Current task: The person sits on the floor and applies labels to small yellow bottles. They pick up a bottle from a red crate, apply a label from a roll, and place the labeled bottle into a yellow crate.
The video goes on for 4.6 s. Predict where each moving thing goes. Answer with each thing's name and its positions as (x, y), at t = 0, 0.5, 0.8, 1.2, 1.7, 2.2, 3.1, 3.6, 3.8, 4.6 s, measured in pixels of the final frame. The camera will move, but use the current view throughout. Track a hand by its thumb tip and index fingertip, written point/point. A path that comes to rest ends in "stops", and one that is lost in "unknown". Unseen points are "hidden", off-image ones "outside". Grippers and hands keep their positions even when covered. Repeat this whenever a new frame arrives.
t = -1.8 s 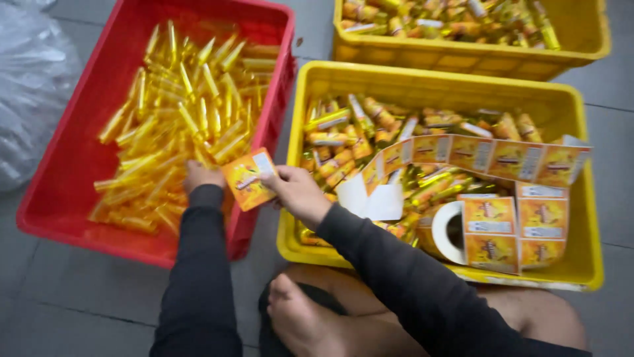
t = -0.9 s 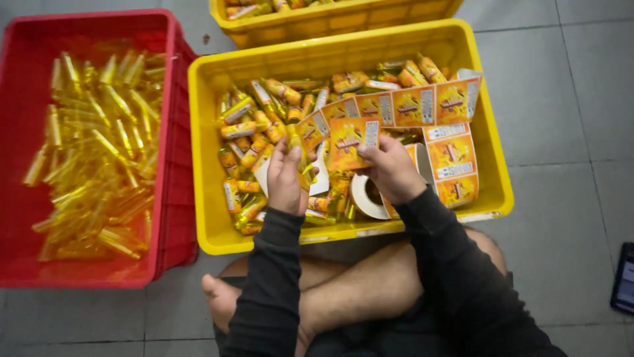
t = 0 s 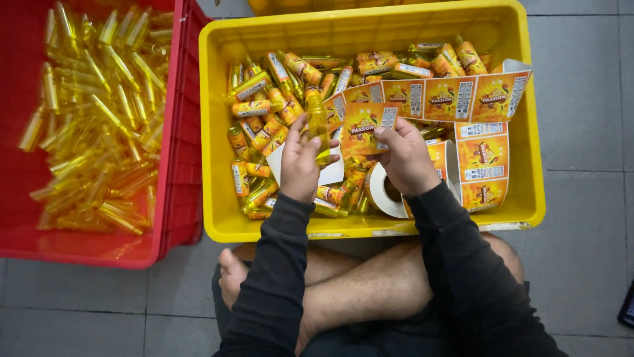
small yellow bottle: (318, 126) (322, 132) (320, 132) (321, 131) (321, 137) (326, 143) (333, 136) (334, 137) (334, 136) (337, 142)
orange Passion label: (368, 129) (359, 130) (364, 132) (361, 137) (358, 141) (352, 149) (354, 146) stops
left hand: (315, 139)/(306, 116) (318, 135)/(315, 112) (315, 134)/(309, 110) (316, 134)/(310, 108) (314, 140)/(314, 112) (321, 140)/(320, 116) (324, 139)/(335, 111) (328, 143)/(329, 114) (336, 143)/(334, 112) (358, 169)/(335, 116)
right hand: (376, 128)/(371, 124) (374, 131)/(369, 127) (372, 129)/(369, 123) (367, 137)/(366, 127) (356, 141)/(359, 127) (351, 142)/(353, 135) (354, 137)/(358, 130) (353, 137)/(356, 129) (352, 137)/(356, 129) (363, 124)/(362, 130)

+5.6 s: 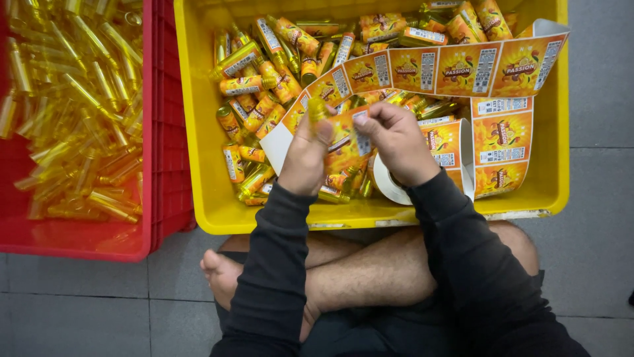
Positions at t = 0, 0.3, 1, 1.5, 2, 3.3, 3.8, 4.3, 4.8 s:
small yellow bottle: (327, 137) (337, 137) (323, 137) (321, 138) (324, 137) (339, 130) (340, 129) (336, 126) (321, 131)
left hand: (333, 122)/(340, 117) (348, 146)/(342, 117) (327, 117)/(330, 104) (333, 120)/(334, 121) (330, 142)/(328, 121) (348, 165)/(330, 111) (353, 162)/(341, 120) (354, 144)/(346, 121) (340, 113)/(343, 123)
right hand: (357, 115)/(359, 127) (367, 112)/(367, 121) (354, 122)/(356, 129) (354, 127)/(355, 133) (355, 121)/(356, 130) (364, 110)/(363, 119) (366, 109)/(364, 120) (363, 109)/(362, 120) (345, 128)/(344, 134)

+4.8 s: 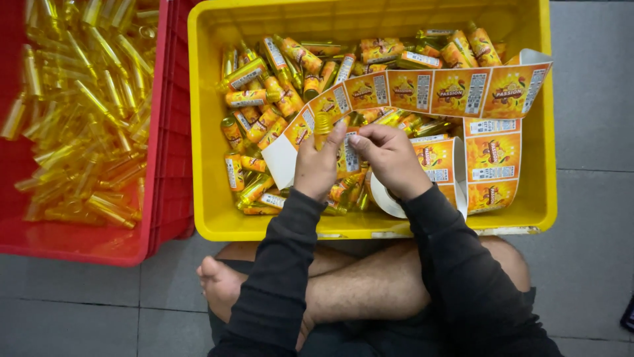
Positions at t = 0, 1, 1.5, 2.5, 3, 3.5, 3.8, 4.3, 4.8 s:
small yellow bottle: (326, 142) (331, 139) (320, 142) (315, 141) (313, 142) (312, 139) (322, 135) (316, 140) (314, 136)
orange Passion label: (341, 155) (339, 140) (328, 149) (318, 145) (315, 147) (313, 144) (324, 138) (318, 143) (317, 139)
left hand: (345, 125)/(347, 134) (338, 144)/(327, 115) (332, 147)/(328, 131) (328, 151)/(326, 137) (325, 149)/(325, 143) (326, 146)/(325, 135) (330, 145)/(322, 118) (329, 155)/(323, 130) (333, 149)/(321, 131)
right hand: (349, 139)/(348, 145) (346, 138)/(344, 135) (336, 149)/(340, 123) (334, 153)/(332, 139) (335, 160)/(332, 138) (336, 156)/(335, 134) (340, 150)/(343, 126) (336, 157)/(338, 134) (342, 156)/(339, 132)

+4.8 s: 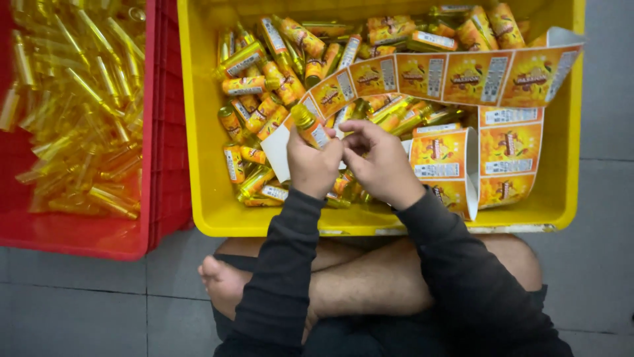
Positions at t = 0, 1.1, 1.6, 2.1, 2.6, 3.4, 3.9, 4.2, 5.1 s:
small yellow bottle: (313, 131) (307, 129) (299, 132) (303, 142) (328, 121) (341, 141) (328, 125) (318, 117) (341, 55)
orange Passion label: (316, 135) (312, 132) (304, 136) (305, 144) (334, 124) (349, 140) (334, 127) (321, 120) (340, 60)
orange Passion label: (296, 126) (296, 126) (296, 126) (296, 126) (296, 126) (296, 126) hidden hidden (309, 126)
left hand: (333, 145)/(320, 126) (335, 143)/(319, 123) (331, 145)/(313, 128) (331, 138)/(309, 139) (346, 138)/(333, 119) (366, 150)/(341, 132) (347, 138)/(332, 121) (336, 134)/(308, 105) (294, 140)/(277, 113)
right hand: (342, 153)/(339, 128) (338, 147)/(337, 131) (334, 146)/(337, 132) (327, 153)/(324, 129) (360, 128)/(353, 111) (384, 121)/(363, 116) (369, 118)/(354, 112) (347, 139)/(344, 123) (364, 120)/(375, 95)

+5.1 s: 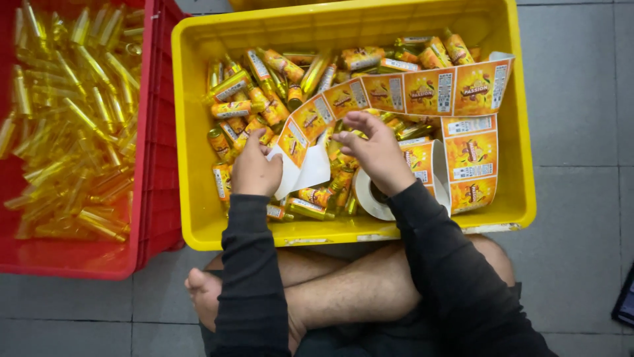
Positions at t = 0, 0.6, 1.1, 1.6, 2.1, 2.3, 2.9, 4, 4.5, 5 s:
strip of labels on a roll: (405, 93) (406, 97) (401, 102) (397, 107) (392, 111) stops
orange Passion label: (293, 143) (325, 151) (327, 150) (349, 144) (372, 146) (324, 179) (173, 208) (151, 181) (245, 175) (336, 157)
small yellow bottle: hidden hidden hidden hidden hidden hidden hidden hidden (100, 183) (262, 153)
left hand: (280, 157)/(263, 133) (324, 162)/(325, 144) (320, 173)/(326, 137) (306, 176)/(315, 135) (313, 176)/(305, 146) (328, 189)/(305, 151) (161, 201)/(123, 182) (122, 179)/(111, 173) (92, 187)/(78, 177) (234, 144)/(239, 127)
right hand: (342, 134)/(351, 113) (328, 159)/(330, 141) (330, 158)/(325, 150) (364, 123)/(355, 133) (399, 131)/(391, 134) (327, 171)/(324, 171) (184, 191)/(195, 191) (171, 176)/(165, 173) (263, 172)/(257, 173) (339, 150)/(339, 147)

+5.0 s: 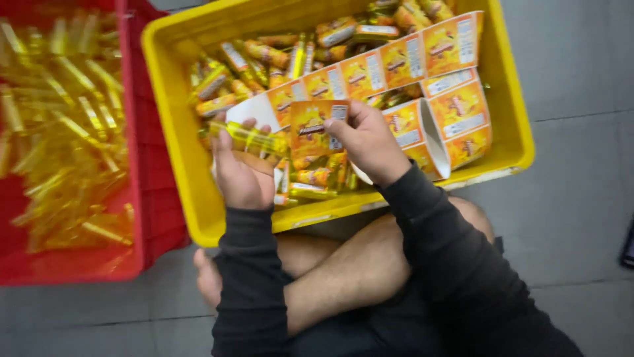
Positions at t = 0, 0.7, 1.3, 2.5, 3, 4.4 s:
orange Passion label: (320, 128) (312, 130) (314, 148) (320, 132) (310, 143) (309, 148)
small yellow bottle: (250, 138) (258, 137) (239, 137) (275, 136) (283, 139) (289, 139)
left hand: (220, 132)/(223, 115) (263, 138)/(262, 130) (246, 139)/(248, 128) (266, 130)/(268, 111) (273, 133)/(271, 121) (282, 143)/(282, 112)
right hand: (324, 123)/(324, 120) (321, 121)/(322, 120) (322, 139)/(324, 140) (321, 119)/(323, 119) (305, 128)/(309, 131) (307, 133)/(309, 132)

